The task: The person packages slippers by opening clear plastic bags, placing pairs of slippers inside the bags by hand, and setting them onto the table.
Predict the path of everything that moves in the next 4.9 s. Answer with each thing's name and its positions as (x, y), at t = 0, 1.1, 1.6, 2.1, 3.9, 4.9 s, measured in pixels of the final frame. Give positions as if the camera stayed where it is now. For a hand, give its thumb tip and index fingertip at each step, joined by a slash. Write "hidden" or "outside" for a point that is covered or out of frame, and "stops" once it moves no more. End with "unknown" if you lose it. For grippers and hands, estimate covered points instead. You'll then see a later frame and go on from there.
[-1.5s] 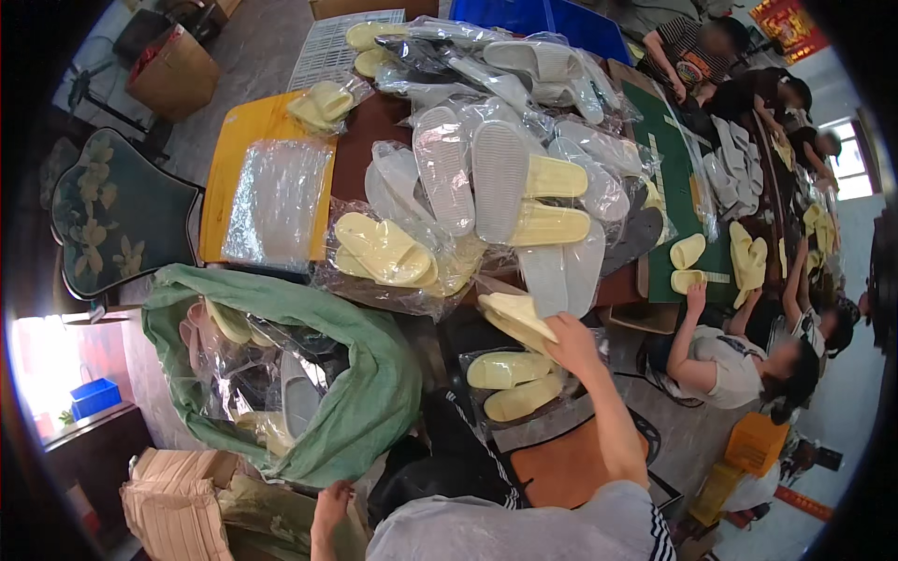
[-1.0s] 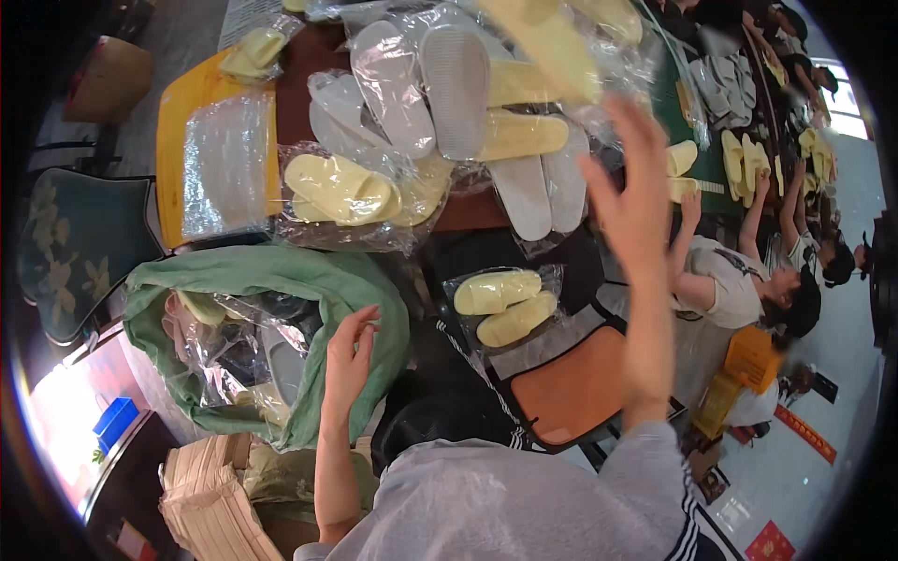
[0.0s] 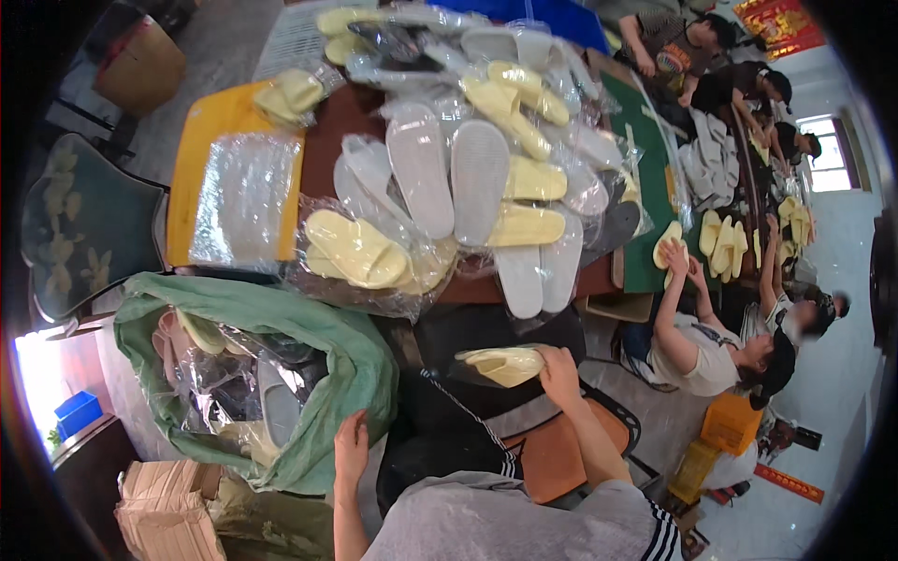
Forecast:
pair of yellow slippers: (502, 365) (504, 129) (519, 147) stops
pair of light gray slippers: (539, 273) (539, 273) (539, 273) (543, 276) (528, 294) (523, 295)
clear plastic bag: (539, 276) (539, 276) (539, 276) (544, 279) (524, 298) (514, 300)
clear plastic bag: (502, 365) (504, 128) (519, 147) stops
left hand: (361, 427)/(363, 413) (375, 433)/(364, 409) (364, 423)/(354, 399) (426, 410)/(420, 398) (467, 315)/(463, 303) (472, 313)/(465, 299)
right hand: (545, 366)/(539, 350) (501, 173)/(522, 132) (589, 244)/(600, 226) (567, 268)/(563, 257) (566, 335)/(554, 325) (568, 286)/(578, 269)

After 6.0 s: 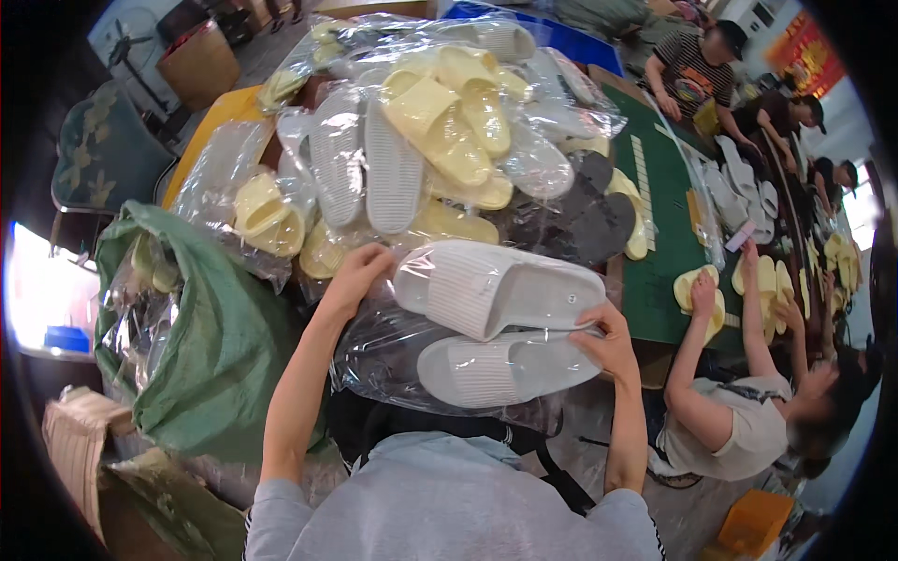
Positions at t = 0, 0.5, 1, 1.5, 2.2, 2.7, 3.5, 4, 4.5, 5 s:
pair of light gray slippers: (502, 325) (565, 278) (652, 293) (661, 184) (664, 107) stops
pair of black slippers: (578, 217) (578, 217) (578, 217) (578, 217) (547, 274) (504, 341) (684, 282) (676, 169) (658, 152) (658, 152)
clear plastic bag: (442, 337) (451, 295) (430, 297) (451, 318) (472, 334) stops
clear plastic bag: (571, 217) (571, 217) (571, 217) (571, 217) (599, 286) (500, 324) (488, 327) (495, 323) (471, 322) (447, 318)
left hand: (387, 251)/(393, 259) (359, 283)/(345, 269) (338, 324)/(313, 281) (367, 363)/(350, 309) (396, 295)/(398, 268) (419, 328)/(405, 308) (387, 317)/(391, 316) (403, 318)/(395, 306) (389, 328)/(387, 322) (359, 340)/(338, 307)
right hand: (573, 343)/(582, 325) (608, 323)/(620, 312) (696, 328)/(705, 321) (654, 213)/(666, 207) (594, 289)/(600, 254) (604, 336)/(599, 333) (744, 314)/(742, 297) (689, 266)/(686, 263) (550, 234)/(561, 225) (535, 199)/(548, 193)

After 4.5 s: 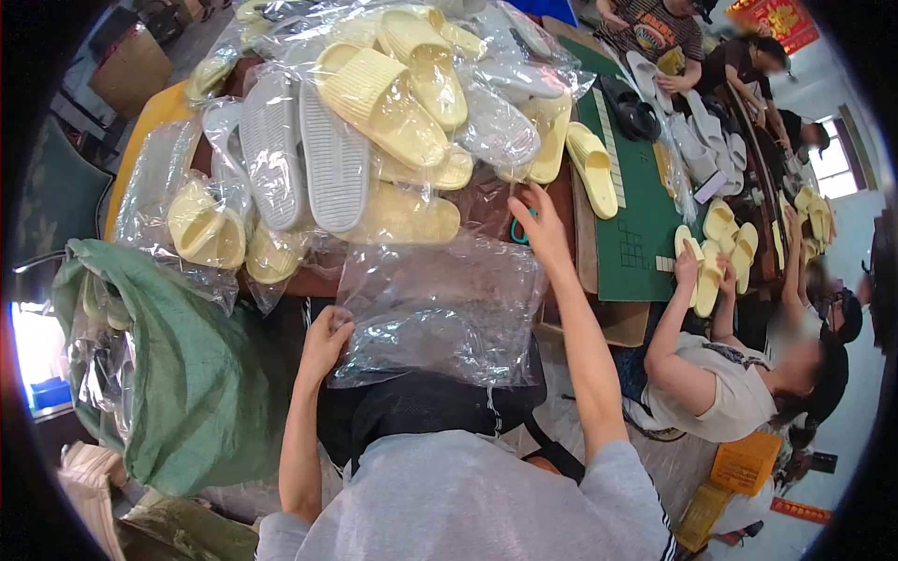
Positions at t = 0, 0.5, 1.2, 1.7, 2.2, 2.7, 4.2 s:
pair of yellow slippers: (396, 91) (396, 91) (408, 300) (411, 304) (406, 304) (387, 297) (657, 211)
clear plastic bag: (439, 309) (412, 310) hidden hidden hidden hidden hidden
clear plastic bag: (396, 91) (396, 91) (423, 303) (430, 319) (421, 315) (411, 312) (434, 282)
left hand: (352, 326)/(349, 320) (323, 347)/(293, 315) (354, 289)/(379, 266) (350, 302)/(362, 293) (339, 301)/(349, 295) (319, 300)/(332, 294) (323, 295)/(325, 289)
right hand: (517, 204)/(527, 191) (498, 169)/(512, 160) (532, 344)/(525, 343) (514, 322)/(509, 312) (504, 295)/(502, 280) (490, 311)/(495, 303) (674, 272)/(702, 254)

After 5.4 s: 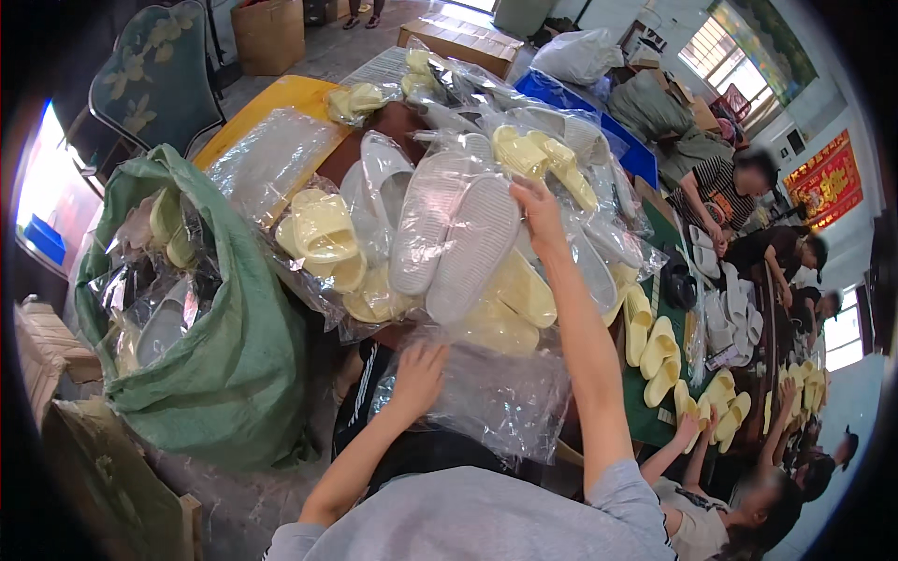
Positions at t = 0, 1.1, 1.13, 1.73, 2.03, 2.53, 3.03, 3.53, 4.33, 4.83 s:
pair of light gray slippers: (453, 236) (667, 338) (664, 346) (657, 350) (657, 350) (657, 350) (657, 350) (657, 350) (657, 350) hidden
pair of light gray slippers: (589, 269) (589, 269) (589, 269) (589, 269) (589, 269) (683, 238) (696, 302) (683, 299) (664, 296) (664, 296)
clear plastic bag: (453, 231) (662, 338) (642, 352) (479, 383) (488, 380) (488, 380) (488, 380) (488, 380) hidden hidden
clear plastic bag: (599, 259) (599, 259) (599, 259) (599, 259) (599, 259) (690, 230) (721, 289) (677, 303) (490, 370) (482, 377)
left hand: (446, 376)/(451, 350) (433, 325)/(445, 312) (435, 323)/(447, 312) (437, 308)/(441, 300) (436, 323)/(431, 287) (411, 359)/(419, 316) (417, 353)/(427, 312) (438, 362)/(441, 329) (415, 352)/(429, 330) (425, 344)/(437, 324)
right hand: (522, 189)/(523, 179) (619, 347)/(628, 313) (572, 369)/(573, 331) (386, 439)/(368, 416) (607, 306)/(622, 306) (728, 221)/(727, 218) (783, 251)/(785, 254) (643, 317)/(656, 273) (561, 317)/(569, 297) (547, 335)/(574, 298)

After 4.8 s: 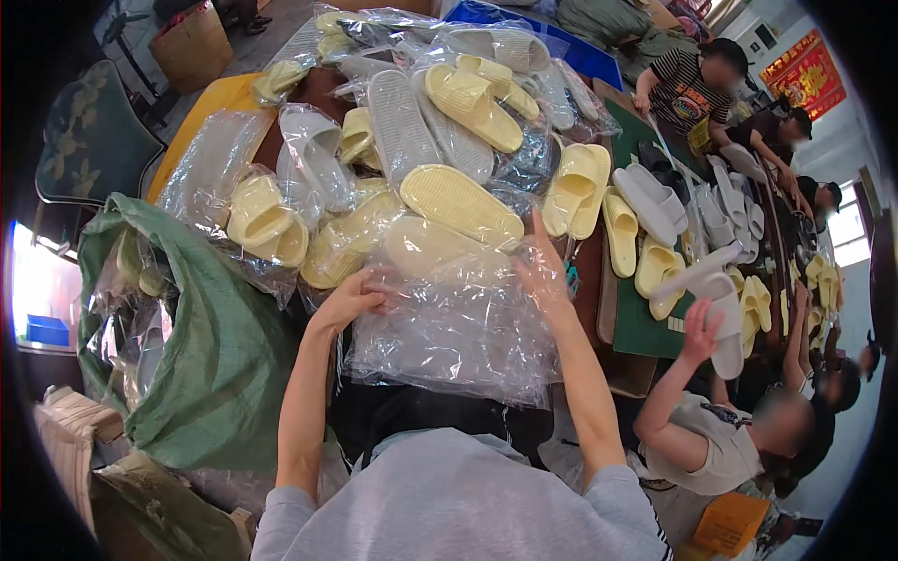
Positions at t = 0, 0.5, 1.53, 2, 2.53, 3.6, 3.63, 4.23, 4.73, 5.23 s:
stack of clear plastic bags: (452, 332) (452, 332) (480, 332) (466, 259) (204, 88) (209, 169) stops
left hand: (385, 298)/(394, 274) (366, 306)/(341, 278) (397, 335)/(384, 254) (380, 242)/(385, 219) (151, 141)/(155, 132) (175, 162)/(171, 158) (170, 156)/(166, 152) (312, 408)/(319, 408) (329, 404)/(334, 409) (359, 363)/(363, 369)
right hand: (515, 260)/(536, 215) (592, 275)/(590, 268) (570, 326)/(576, 306) (561, 245)/(568, 224) (424, 96)/(432, 68) (574, 313)/(571, 319) (582, 333)/(580, 339) (517, 355)/(534, 345) (523, 359)/(529, 350) (528, 387)/(532, 381)

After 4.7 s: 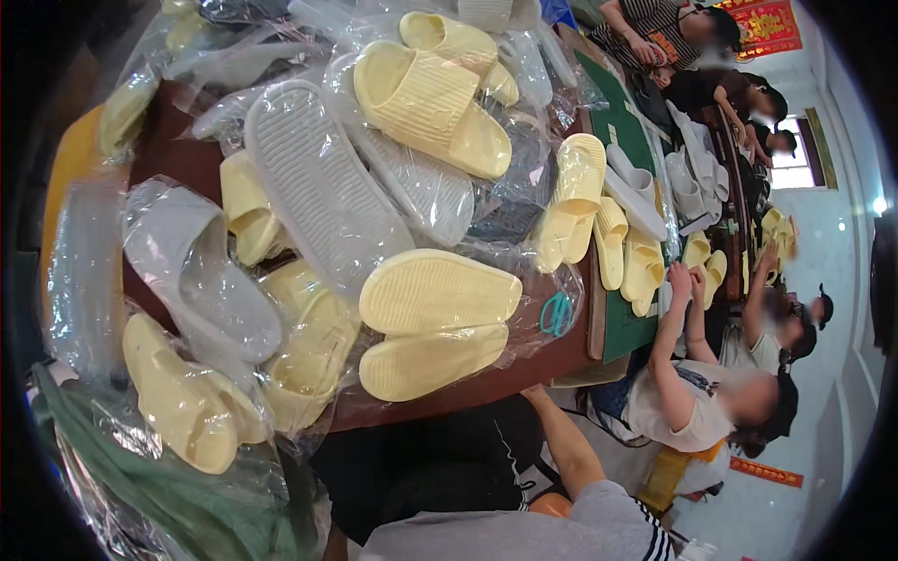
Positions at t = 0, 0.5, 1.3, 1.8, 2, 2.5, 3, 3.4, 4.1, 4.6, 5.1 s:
bagged pair of yellow slippers: (438, 93) (438, 93) (438, 93) (438, 93) (438, 93) (438, 93) (438, 93) (438, 93) (422, 111) (414, 186) (426, 228)
pair of yellow slippers: (436, 323) (436, 323) (436, 323) (428, 339) (420, 349) (567, 325) (629, 190) (595, 175) stops
left hand: (328, 469)/(333, 469) (338, 415)/(342, 416) (305, 510)/(312, 502) (335, 394)/(391, 393) (334, 397)/(385, 387) (553, 384)/(529, 326) (679, 154)/(656, 122) (620, 188)/(595, 151) (328, 119)/(296, 100) (456, 307)/(431, 290) (370, 215)/(345, 214)
right hand: (507, 373)/(509, 360) (516, 397)/(517, 388) (524, 373)/(517, 359) (423, 289)/(397, 252) (458, 345)/(436, 332) (693, 436)/(685, 425) (722, 276)/(710, 275) (637, 325)/(628, 325) (570, 273)/(552, 258) (445, 255)/(446, 269) (479, 316)/(479, 298)

